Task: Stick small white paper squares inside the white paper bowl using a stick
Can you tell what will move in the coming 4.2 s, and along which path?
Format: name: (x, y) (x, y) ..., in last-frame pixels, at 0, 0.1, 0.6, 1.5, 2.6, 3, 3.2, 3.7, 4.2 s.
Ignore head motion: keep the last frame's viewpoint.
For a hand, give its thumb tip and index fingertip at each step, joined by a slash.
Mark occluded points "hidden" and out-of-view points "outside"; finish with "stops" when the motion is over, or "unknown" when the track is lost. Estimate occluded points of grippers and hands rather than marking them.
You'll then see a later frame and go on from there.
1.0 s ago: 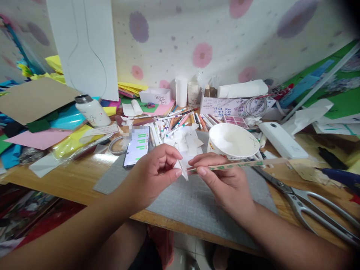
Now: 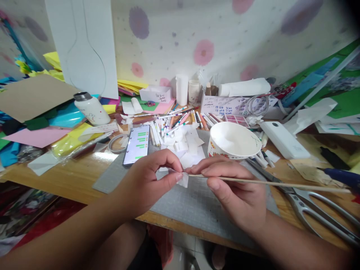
thin wooden stick with green-printed wrapper: (262, 182) (262, 183) (262, 183) (259, 181) (242, 163) (244, 164) stops
small white paper square: (181, 178) (180, 179) (179, 180) (178, 180) (182, 169) stops
left hand: (179, 172)/(179, 177) (179, 172)/(181, 177) (179, 172)/(181, 178) (179, 173)/(181, 177) (121, 171)/(132, 166) (124, 172)/(133, 163) (129, 166)/(135, 148) (138, 160)/(145, 153) (136, 156)/(131, 144)
right hand: (209, 179)/(201, 181) (209, 180)/(201, 181) (200, 180)/(197, 184) (199, 180)/(195, 183) (201, 164)/(196, 169) (202, 167)/(197, 171) stops

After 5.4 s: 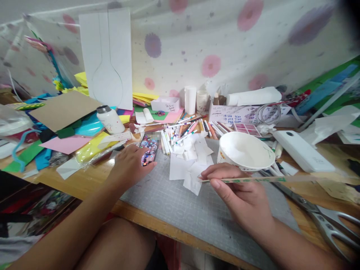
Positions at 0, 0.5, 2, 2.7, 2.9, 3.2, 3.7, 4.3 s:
thin wooden stick with green-printed wrapper: (256, 179) (256, 180) (258, 184) (260, 186) stops
left hand: (151, 161)/(146, 151) (151, 162)/(146, 151) (150, 165)/(149, 156) (125, 170)/(136, 169) (126, 173)/(138, 171) (129, 173)/(139, 170) (136, 163)/(143, 151) (141, 154)/(144, 145)

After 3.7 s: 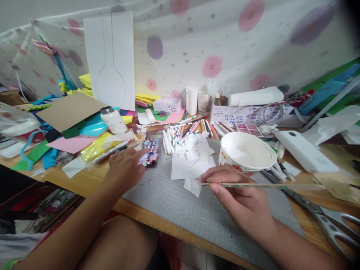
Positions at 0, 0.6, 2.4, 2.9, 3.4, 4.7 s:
left hand: (138, 163)/(145, 151) (143, 154)/(146, 145) unknown

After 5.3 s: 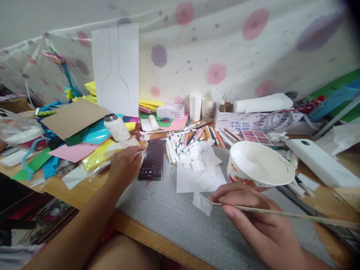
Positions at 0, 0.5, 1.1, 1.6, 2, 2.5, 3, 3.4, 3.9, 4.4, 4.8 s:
thin wooden stick with green-printed wrapper: (283, 214) (287, 213) (281, 217) (282, 217) (281, 216) (278, 217) (277, 217) (277, 218) (275, 218) (274, 219) (275, 221)
small white paper square: (203, 203) (206, 207) (203, 212) (200, 213) stops
left hand: (140, 153)/(145, 151) (217, 239)/(215, 192) (205, 208)/(198, 215) (174, 188)/(174, 192) (135, 175)/(142, 172) (143, 175)/(149, 168) (141, 178)/(145, 173) (139, 176)/(143, 171) stops
right hand: (228, 203)/(219, 208) (226, 203)/(219, 208) (226, 208)/(218, 213) (223, 207)/(217, 215) (224, 208)/(217, 217) (225, 209)/(217, 216) (226, 209)/(218, 216) (225, 210)/(218, 217) (227, 211)/(220, 219) (226, 210)/(219, 219) (224, 209)/(218, 219)

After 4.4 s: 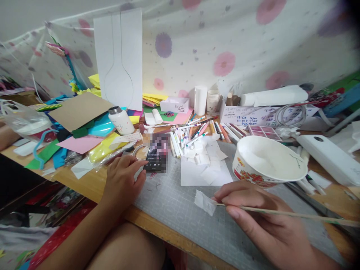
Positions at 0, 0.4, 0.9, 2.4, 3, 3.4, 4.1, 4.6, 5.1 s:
thin wooden stick with green-printed wrapper: (286, 214) (286, 216) (286, 217) (285, 221) (284, 223) (283, 224) stops

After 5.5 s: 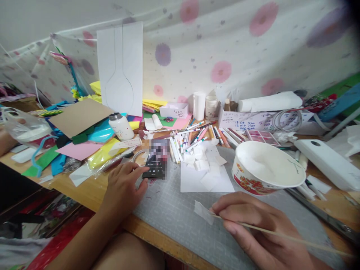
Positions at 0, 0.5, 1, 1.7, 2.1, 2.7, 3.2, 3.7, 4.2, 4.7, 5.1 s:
thin wooden stick with green-printed wrapper: (283, 235) (283, 236) (280, 237) (273, 234) (272, 233) (277, 237) (291, 242) (284, 240) (283, 242) stops
left hand: (142, 175)/(147, 170) (142, 175)/(147, 169) (142, 175)/(147, 168) (155, 143)/(155, 140) (152, 143)/(157, 143) (144, 146)/(151, 142) (135, 172)/(142, 167) (141, 179)/(150, 176) (156, 185)/(161, 177) (145, 175)/(147, 166) (155, 185)/(161, 176)

